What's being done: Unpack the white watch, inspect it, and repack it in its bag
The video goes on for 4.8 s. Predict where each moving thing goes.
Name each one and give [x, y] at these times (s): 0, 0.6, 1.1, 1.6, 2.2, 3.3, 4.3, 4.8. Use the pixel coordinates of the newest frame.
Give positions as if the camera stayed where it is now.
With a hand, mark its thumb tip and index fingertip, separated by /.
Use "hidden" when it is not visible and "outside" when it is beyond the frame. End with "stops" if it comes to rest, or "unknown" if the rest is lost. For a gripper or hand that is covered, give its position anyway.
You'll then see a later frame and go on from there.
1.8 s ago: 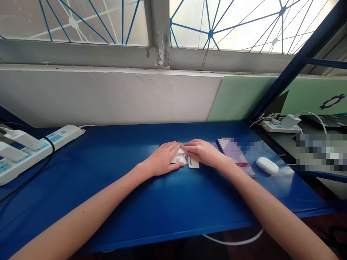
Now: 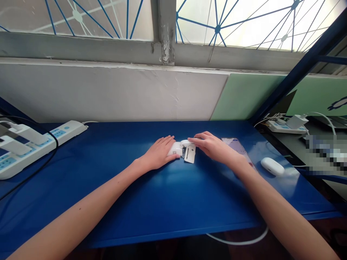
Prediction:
white watch: [185, 144] [183, 148] [182, 148] [184, 150] [184, 149] [182, 150] [181, 151] [177, 151]
right hand: [198, 144]/[188, 140] [196, 149]/[185, 147] [192, 151]/[185, 147] [197, 151]/[188, 150] [191, 148]/[185, 147] [191, 153]/[186, 151] [186, 154]/[186, 153] [186, 153]/[184, 155]

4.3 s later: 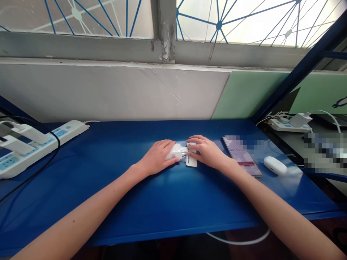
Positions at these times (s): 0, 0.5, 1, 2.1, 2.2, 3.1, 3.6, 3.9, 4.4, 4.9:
right hand: [187, 153]/[187, 152] [187, 152]/[185, 155] [188, 157]/[185, 161] [187, 152]/[185, 151] [186, 153]/[183, 152] [188, 156]/[181, 155] [184, 163]/[179, 154] [182, 169]/[178, 156] [190, 157]/[180, 151] [199, 147]/[186, 137]

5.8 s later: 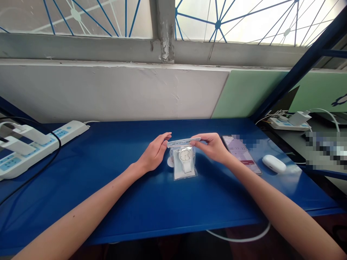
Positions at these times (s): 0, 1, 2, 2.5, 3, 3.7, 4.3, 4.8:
left hand: [167, 142]/[172, 134] [180, 167]/[179, 144] [180, 174]/[175, 143] [179, 172]/[178, 142] [180, 172]/[178, 143] [180, 171]/[177, 142] stops
right hand: [191, 144]/[189, 145] [190, 165]/[186, 146] [194, 175]/[189, 141] stops

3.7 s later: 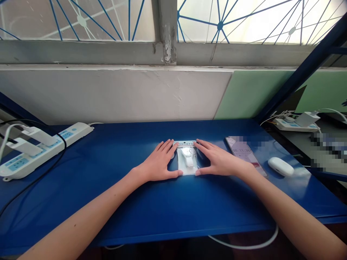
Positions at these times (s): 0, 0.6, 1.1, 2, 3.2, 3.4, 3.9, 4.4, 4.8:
right hand: [198, 175]/[194, 143] [198, 175]/[196, 142] [197, 175]/[197, 141] [198, 175]/[196, 140] [199, 159]/[203, 157] [201, 159]/[197, 146] [203, 172]/[197, 143] [204, 171]/[197, 143] [200, 171]/[195, 142]

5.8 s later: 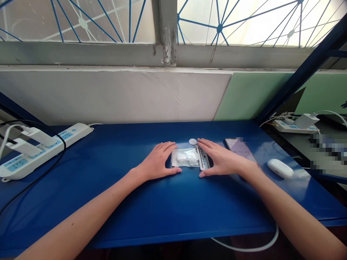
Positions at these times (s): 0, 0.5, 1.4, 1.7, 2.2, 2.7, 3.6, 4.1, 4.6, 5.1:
left hand: [181, 171]/[179, 147] [179, 162]/[184, 148] [179, 161]/[184, 148] [183, 172]/[186, 150] [180, 167]/[181, 147] stops
right hand: [202, 177]/[196, 142] [199, 168]/[192, 146] [199, 148]/[195, 149] [199, 147]/[195, 148] [196, 169]/[191, 146] [196, 173]/[192, 147] [195, 168]/[193, 146] [197, 157]/[192, 150] [197, 158]/[191, 150] [201, 158]/[191, 145]

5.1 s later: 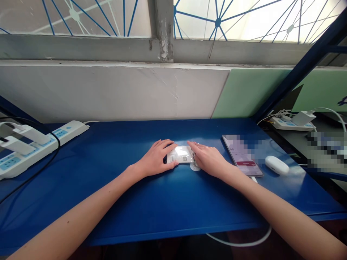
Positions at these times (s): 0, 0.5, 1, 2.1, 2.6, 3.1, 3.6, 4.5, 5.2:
right hand: [198, 155]/[188, 143] [196, 150]/[192, 149] [193, 157]/[189, 151] [191, 158]/[188, 155] [198, 156]/[191, 152] [196, 159]/[191, 148] [192, 156]/[192, 150] [204, 156]/[199, 146] [193, 154]/[191, 151]

